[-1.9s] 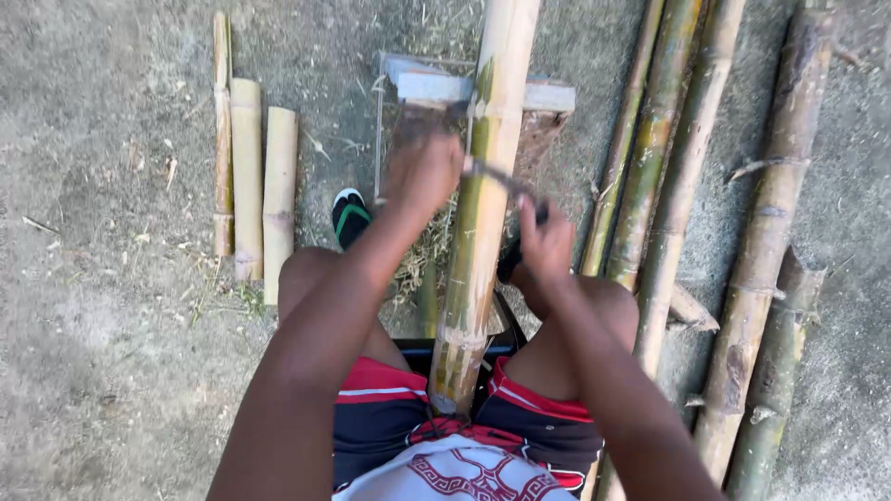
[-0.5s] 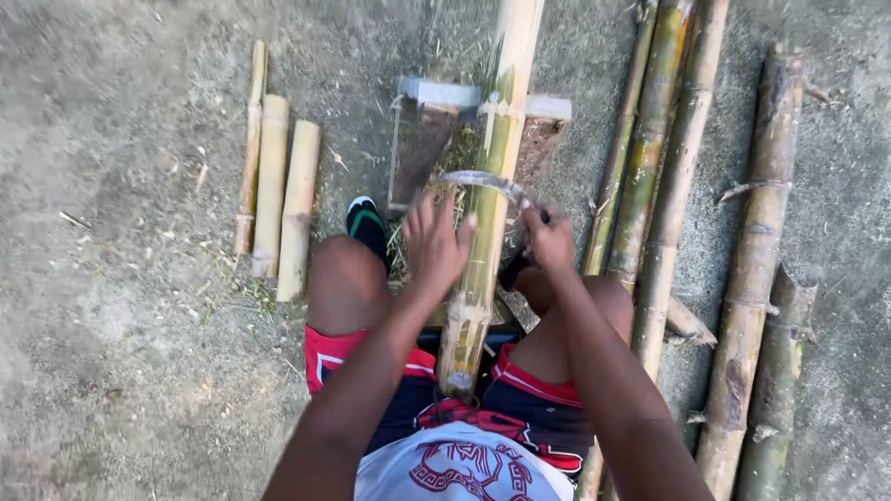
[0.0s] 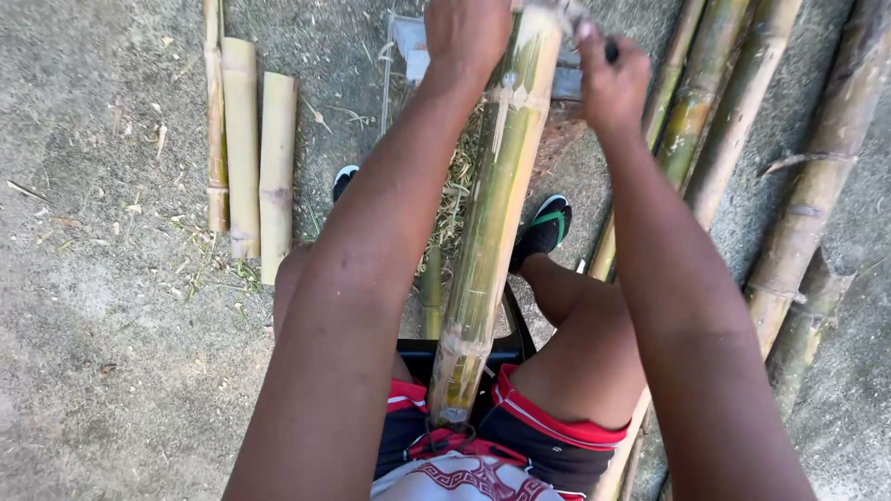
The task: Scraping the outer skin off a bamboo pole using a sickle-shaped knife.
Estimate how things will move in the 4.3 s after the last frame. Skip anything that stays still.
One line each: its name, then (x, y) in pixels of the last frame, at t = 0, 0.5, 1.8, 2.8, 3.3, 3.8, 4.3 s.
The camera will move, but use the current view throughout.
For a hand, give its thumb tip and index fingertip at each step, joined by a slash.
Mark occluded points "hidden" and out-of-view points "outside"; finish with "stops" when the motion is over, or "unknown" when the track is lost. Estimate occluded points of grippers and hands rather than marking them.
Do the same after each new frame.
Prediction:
sickle-shaped knife: (557, 7) (552, 28) (520, 168) (489, 336) (534, 118) (526, 166) (495, 304)
right hand: (586, 32)/(589, 69) (577, 53)/(579, 72) (541, 185)/(539, 195) (517, 326)/(520, 321) (553, 142)/(550, 145) (542, 186)/(547, 182) (518, 314)/(521, 312)

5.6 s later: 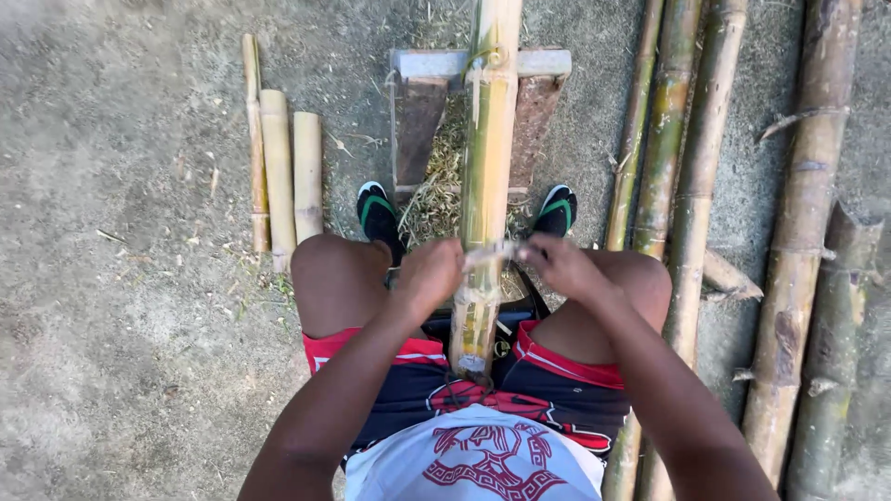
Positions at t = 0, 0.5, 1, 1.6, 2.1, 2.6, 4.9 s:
sickle-shaped knife: (497, 250) (507, 72) (499, 143) (491, 289) (500, 116) (495, 83) hidden
left hand: (462, 252)/(455, 253) (466, 74)/(457, 84) (447, 150)/(450, 152) (443, 290)/(447, 289) (455, 118)/(455, 116) (455, 88)/(447, 85) (451, 16)/(447, 25)
right hand: (523, 252)/(524, 251) (529, 82)/(536, 77) (519, 151)/(531, 158) (513, 292)/(520, 293) (523, 125)/(528, 124) (517, 90)/(529, 94) (531, 18)/(541, 27)

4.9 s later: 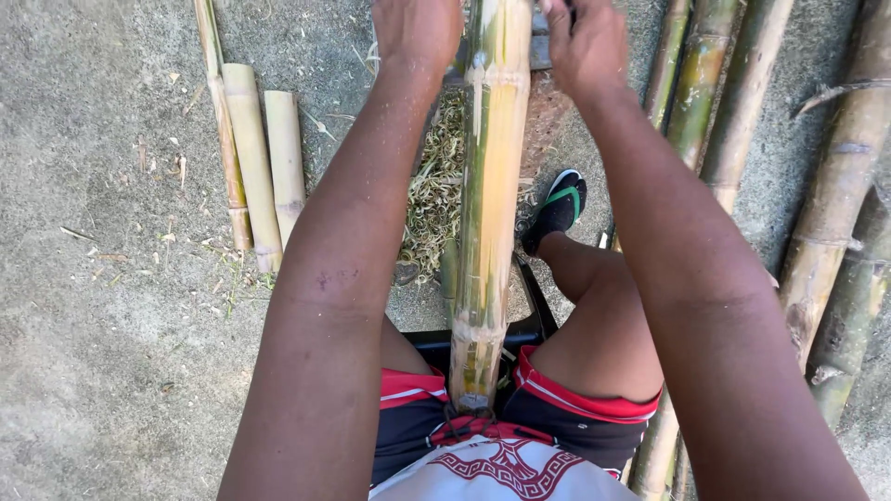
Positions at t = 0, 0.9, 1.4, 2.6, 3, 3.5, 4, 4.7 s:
sickle-shaped knife: hidden outside outside outside (506, 152) outside (505, 103) (523, 10)
left hand: outside/(440, 1) outside outside unknown
right hand: outside/(564, 8) outside (554, 11)/(562, 25) outside (534, 159)/(545, 162) (542, 9)/(557, 18) (534, 118)/(542, 125) (549, 31)/(557, 45)

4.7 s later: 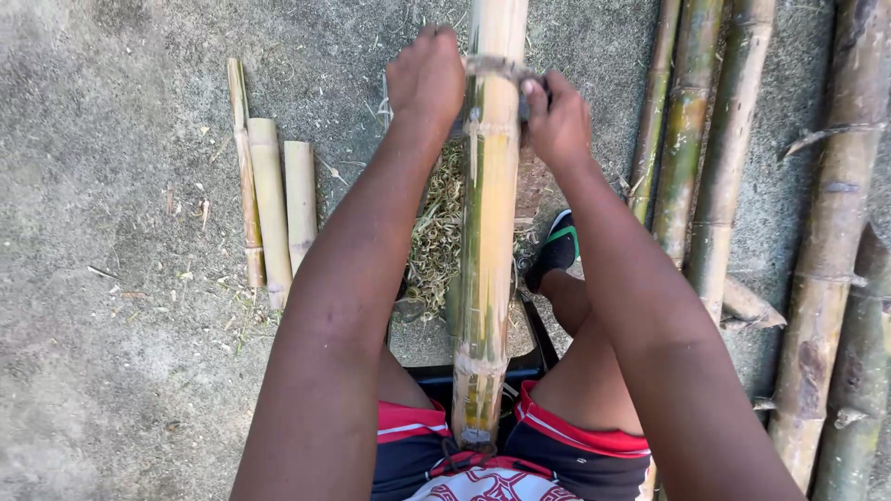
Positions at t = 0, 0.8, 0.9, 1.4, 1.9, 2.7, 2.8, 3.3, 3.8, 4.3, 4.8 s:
sickle-shaped knife: (505, 68) (500, 189) (497, 189) (501, 119) (489, 213) (495, 148) (492, 172) (492, 342) (497, 145) (494, 247) (504, 240)
left hand: (447, 60)/(445, 49) (445, 179)/(436, 180) (447, 186)/(438, 186) (454, 124)/(438, 126) (433, 204)/(429, 212) (454, 146)/(440, 149) (453, 166)/(440, 169) (444, 332)/(441, 331) (456, 146)/(443, 151) (447, 242)/(438, 249) (457, 240)/(450, 245)
right hand: (529, 85)/(538, 96) (524, 194)/(530, 189) (520, 192)/(529, 188) (522, 134)/(537, 139) (509, 229)/(521, 231) (517, 167)/(536, 174) (517, 187)/(537, 197) (517, 351)/(526, 350) (524, 158)/(534, 162) (517, 260)/(534, 271) (529, 250)/(535, 250)

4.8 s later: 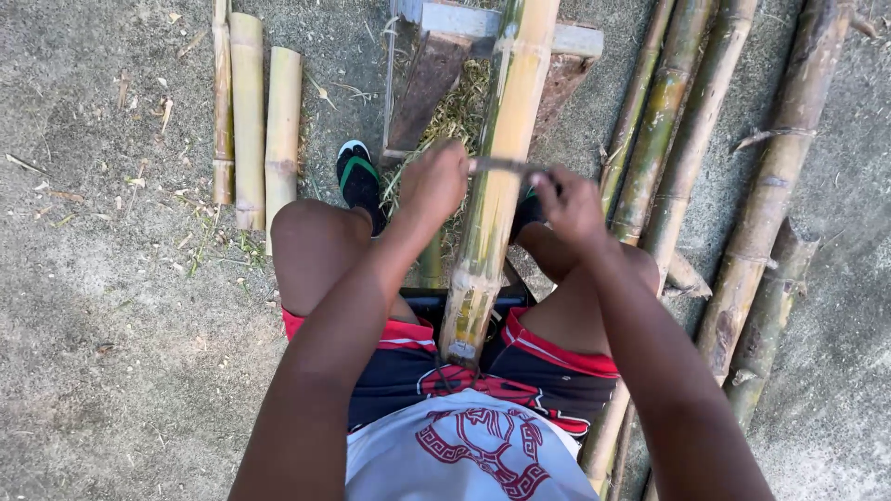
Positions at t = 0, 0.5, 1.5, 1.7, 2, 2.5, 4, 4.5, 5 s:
sickle-shaped knife: (512, 166) (516, 101) (523, 87) (515, 129) (497, 233) (518, 117) (490, 211) (489, 203) (495, 199)
left hand: (467, 161)/(458, 166) (471, 95)/(459, 103) (483, 79)/(469, 74) (478, 124)/(463, 119) (455, 233)/(446, 231) (475, 116)/(464, 119) unknown
right hand: (536, 177)/(539, 181) (541, 116)/(547, 125) (543, 102)/(555, 116) (534, 145)/(542, 151) (518, 246)/(523, 248) (538, 133)/(544, 140) (522, 235)/(517, 252) (521, 232)/(515, 249) (525, 226)/(518, 242)

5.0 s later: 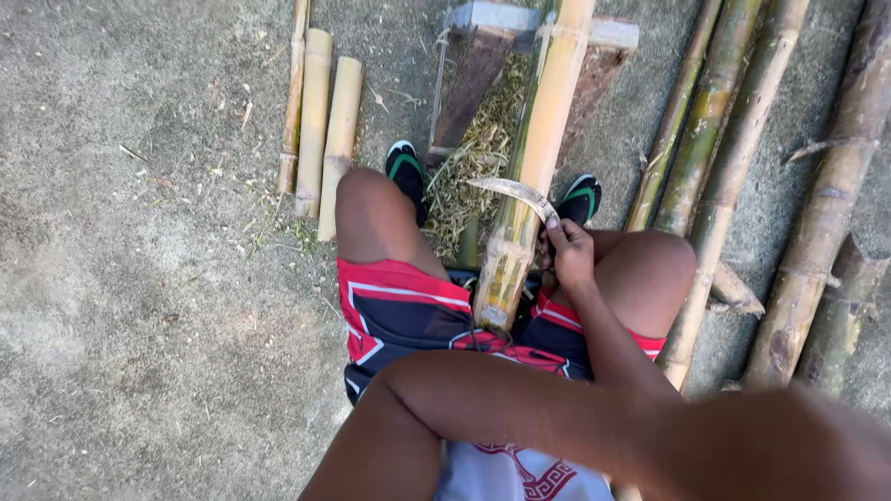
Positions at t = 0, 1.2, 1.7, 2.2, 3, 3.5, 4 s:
sickle-shaped knife: (523, 192) outside (546, 49) (545, 136) (549, 98) (578, 14) outside
partly scraped bamboo pole: (537, 139) (537, 139) (537, 139) (527, 166) (529, 170) (531, 146) (531, 146)
right hand: (552, 218)/(545, 234) outside (569, 68)/(567, 81) (568, 168)/(562, 186) (576, 122)/(572, 137) (599, 28)/(599, 49) outside

